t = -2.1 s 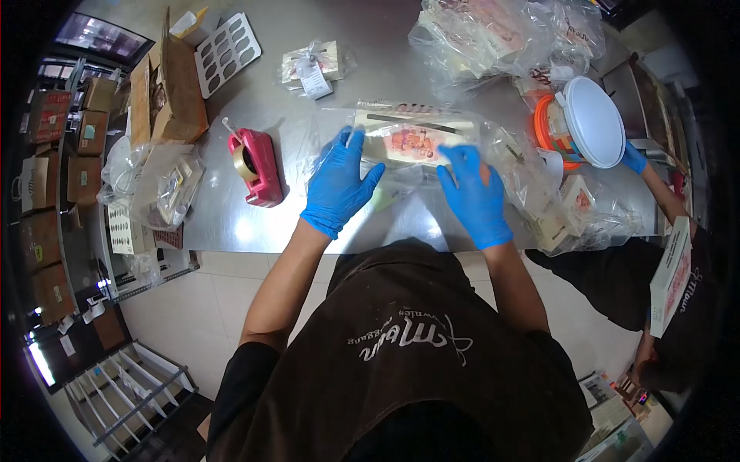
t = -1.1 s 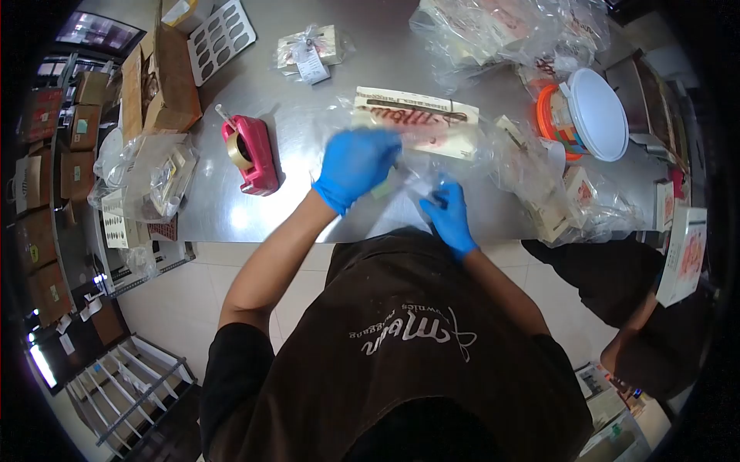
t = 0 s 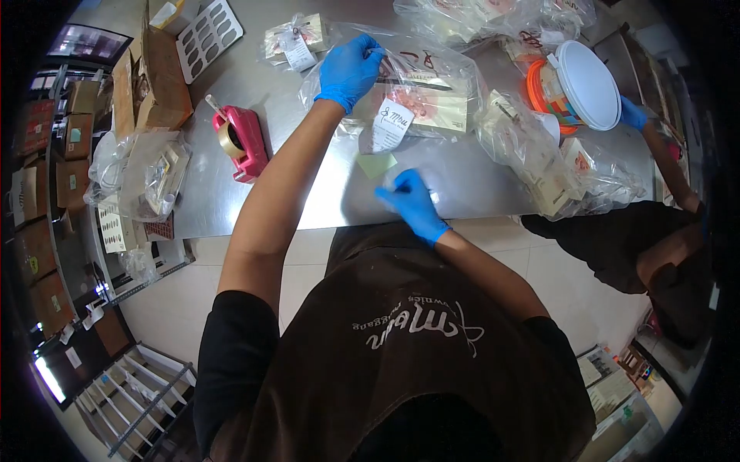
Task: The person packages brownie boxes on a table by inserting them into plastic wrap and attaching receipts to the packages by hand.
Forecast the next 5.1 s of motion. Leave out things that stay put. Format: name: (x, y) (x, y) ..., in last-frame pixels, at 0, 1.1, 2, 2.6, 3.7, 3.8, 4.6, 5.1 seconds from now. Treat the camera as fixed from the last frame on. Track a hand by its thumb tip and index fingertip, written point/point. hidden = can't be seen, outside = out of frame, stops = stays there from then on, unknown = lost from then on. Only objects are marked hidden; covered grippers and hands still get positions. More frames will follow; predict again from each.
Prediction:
clear plastic bag of stacked brownie boxes with receipt: (414, 102) (416, 100) (403, 96) (405, 99) (400, 124) (401, 125) (401, 129) (398, 98)
right hand: (375, 195)/(380, 183) (357, 218)/(351, 210) (452, 125)/(455, 111) (444, 108)/(461, 86) (439, 185)/(457, 146) (439, 186)/(457, 147) (444, 177)/(457, 146) (445, 97)/(460, 75)

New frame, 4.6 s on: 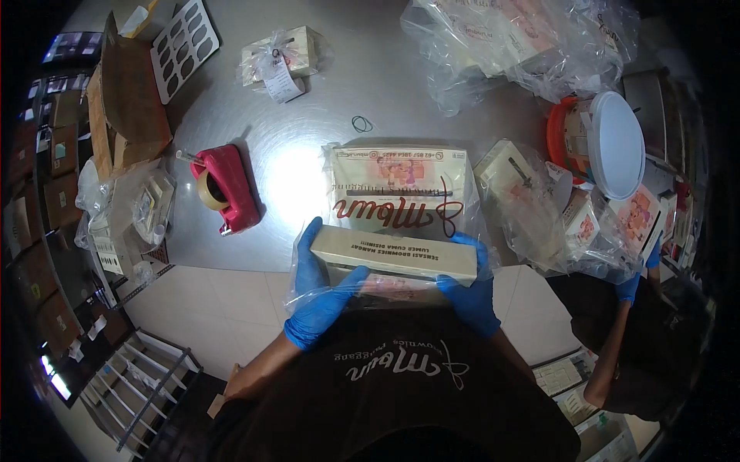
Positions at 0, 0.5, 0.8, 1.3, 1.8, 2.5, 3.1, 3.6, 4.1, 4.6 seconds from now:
clear plastic bag of stacked brownie boxes with receipt: (397, 222) (397, 178) (398, 183) (399, 178) (397, 169) (393, 148) (411, 208) (409, 208) (410, 207) (398, 173)
left hand: (363, 270)/(318, 221) (362, 182)/(326, 145) (368, 219)/(325, 172) (353, 201)/(336, 180) (354, 178)/(351, 171) (347, 159)/(339, 150) (380, 254)/(360, 226) (376, 254)/(359, 231) (378, 251)/(361, 225) (355, 184)/(336, 159)
right hand: (437, 279)/(456, 239) (453, 177)/(477, 149) (469, 242)/(482, 208) (465, 202)/(470, 192) (450, 176)/(440, 166) (446, 161)/(445, 144) (460, 248)/(471, 207) (453, 254)/(463, 220) (456, 247)/(462, 210) (442, 191)/(442, 177)

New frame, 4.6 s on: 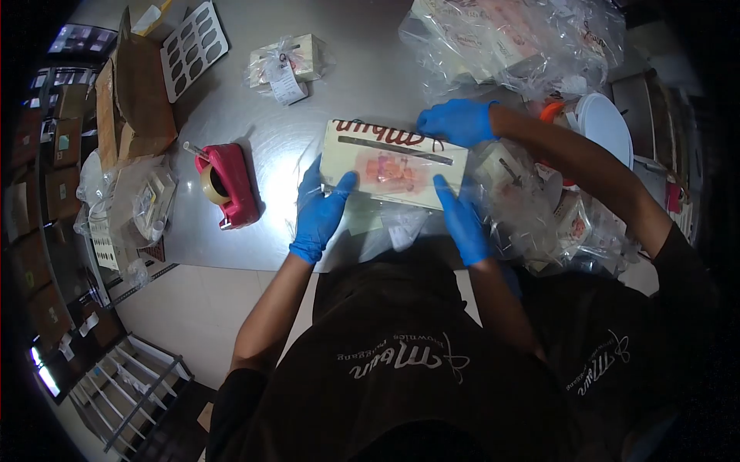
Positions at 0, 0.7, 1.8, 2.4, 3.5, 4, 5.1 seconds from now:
clear plastic bag of stacked brownie boxes with receipt: (393, 169) (393, 171) (394, 161) (389, 159) (395, 161) (391, 187) (419, 253)
left hand: (353, 176)/(336, 155) (363, 198)/(316, 160) (360, 179)/(353, 135) (360, 181)/(351, 138) (368, 180)/(353, 128) (352, 204)/(363, 144) (235, 180)/(219, 178)
right hand: (435, 185)/(436, 175) (425, 225)/(445, 192) (402, 227)/(397, 201) (376, 201)/(376, 201) (372, 201)/(377, 193) (424, 204)/(449, 169) (564, 252)/(575, 241)

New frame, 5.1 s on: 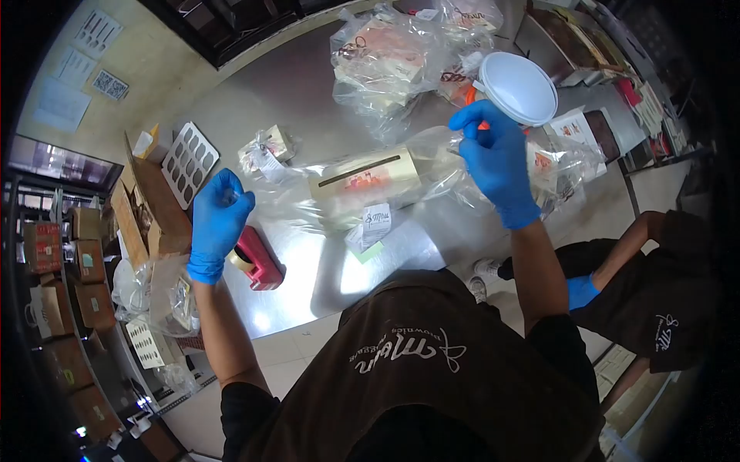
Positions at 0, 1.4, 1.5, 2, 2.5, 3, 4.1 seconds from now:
clear plastic bag of stacked brownie boxes with receipt: (365, 188) (357, 189) (356, 189) (365, 187) (365, 197) (361, 202) (339, 212)
left hand: (250, 197)/(241, 197) (347, 186)/(339, 184) (345, 187)/(341, 181) (362, 175)/(353, 179) (363, 190)/(351, 176) (360, 188)/(349, 182) (355, 193)/(342, 195)
right hand: (468, 143)/(461, 127) (368, 174)/(373, 166) (369, 174)/(373, 165) (374, 176)/(381, 173) (292, 288)/(295, 278) (236, 281)/(243, 287) (362, 184)/(364, 191)

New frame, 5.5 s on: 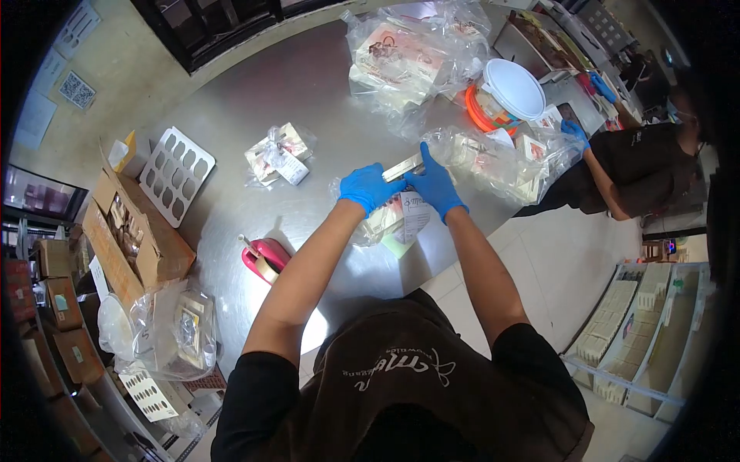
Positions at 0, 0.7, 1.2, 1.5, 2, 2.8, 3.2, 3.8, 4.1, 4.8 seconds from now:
clear plastic bag of stacked brownie boxes with receipt: (393, 206) (425, 193) (436, 202) (416, 187) (440, 172) (426, 171) (422, 180) (421, 187) (409, 182) (412, 184)
left hand: (408, 187)/(383, 184) (426, 232)/(421, 181) (415, 193)/(404, 174) (420, 218)/(334, 196) (440, 162)/(426, 148) (421, 168)/(417, 165) (412, 169)/(409, 162) (384, 161)/(392, 153) (347, 178)/(353, 171) (412, 162)/(406, 155)
right hand: (409, 177)/(427, 141) (431, 159)/(456, 129) (429, 176)/(416, 150) (438, 170)/(437, 133) (463, 158)/(436, 107) (448, 183)/(423, 170) (430, 165)/(422, 169) (418, 167)/(413, 160) (443, 192)/(442, 194) (406, 152)/(398, 150)

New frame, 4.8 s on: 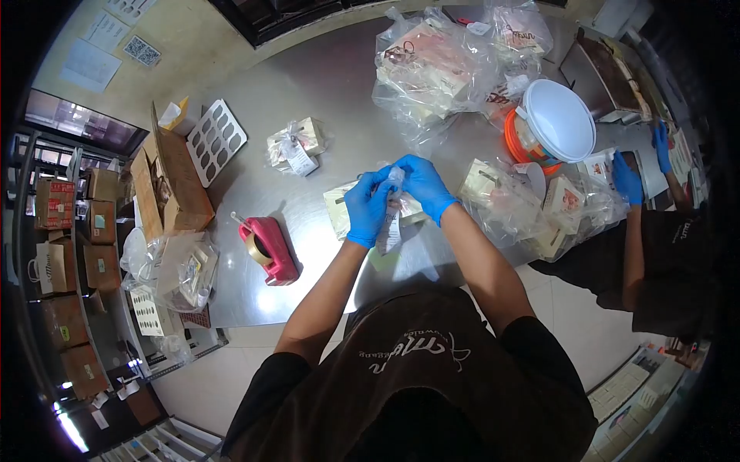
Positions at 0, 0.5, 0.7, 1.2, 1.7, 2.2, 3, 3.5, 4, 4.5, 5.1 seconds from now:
clear plastic bag of stacked brownie boxes with receipt: (377, 207) (377, 201) (373, 205) (385, 205) (383, 207) (387, 206) (304, 187) stops
clear plastic bag with one brownie box and receipt: (499, 196) (499, 196) (499, 196) (499, 196) (499, 196) (499, 196) (499, 196) (493, 207) (471, 201) (445, 215) (443, 217)
left hand: (389, 183)/(386, 174) (386, 183)/(370, 157) (389, 188)/(388, 165) (384, 188)/(386, 174) (381, 177)/(387, 170) (383, 173)/(382, 171) (316, 225)/(324, 188) (473, 239)/(470, 225) (409, 235)/(409, 231) (367, 186)/(370, 184) (435, 238)/(435, 237)
right hand: (395, 170)/(389, 166) (394, 173)/(387, 161) (388, 181)/(379, 167) (388, 199)/(389, 184) (387, 187)/(386, 182) (373, 205)/(372, 204) (442, 223)/(461, 185) (472, 193)/(471, 205) (506, 156)/(502, 178) (530, 177)/(521, 173) (416, 289)/(416, 283)

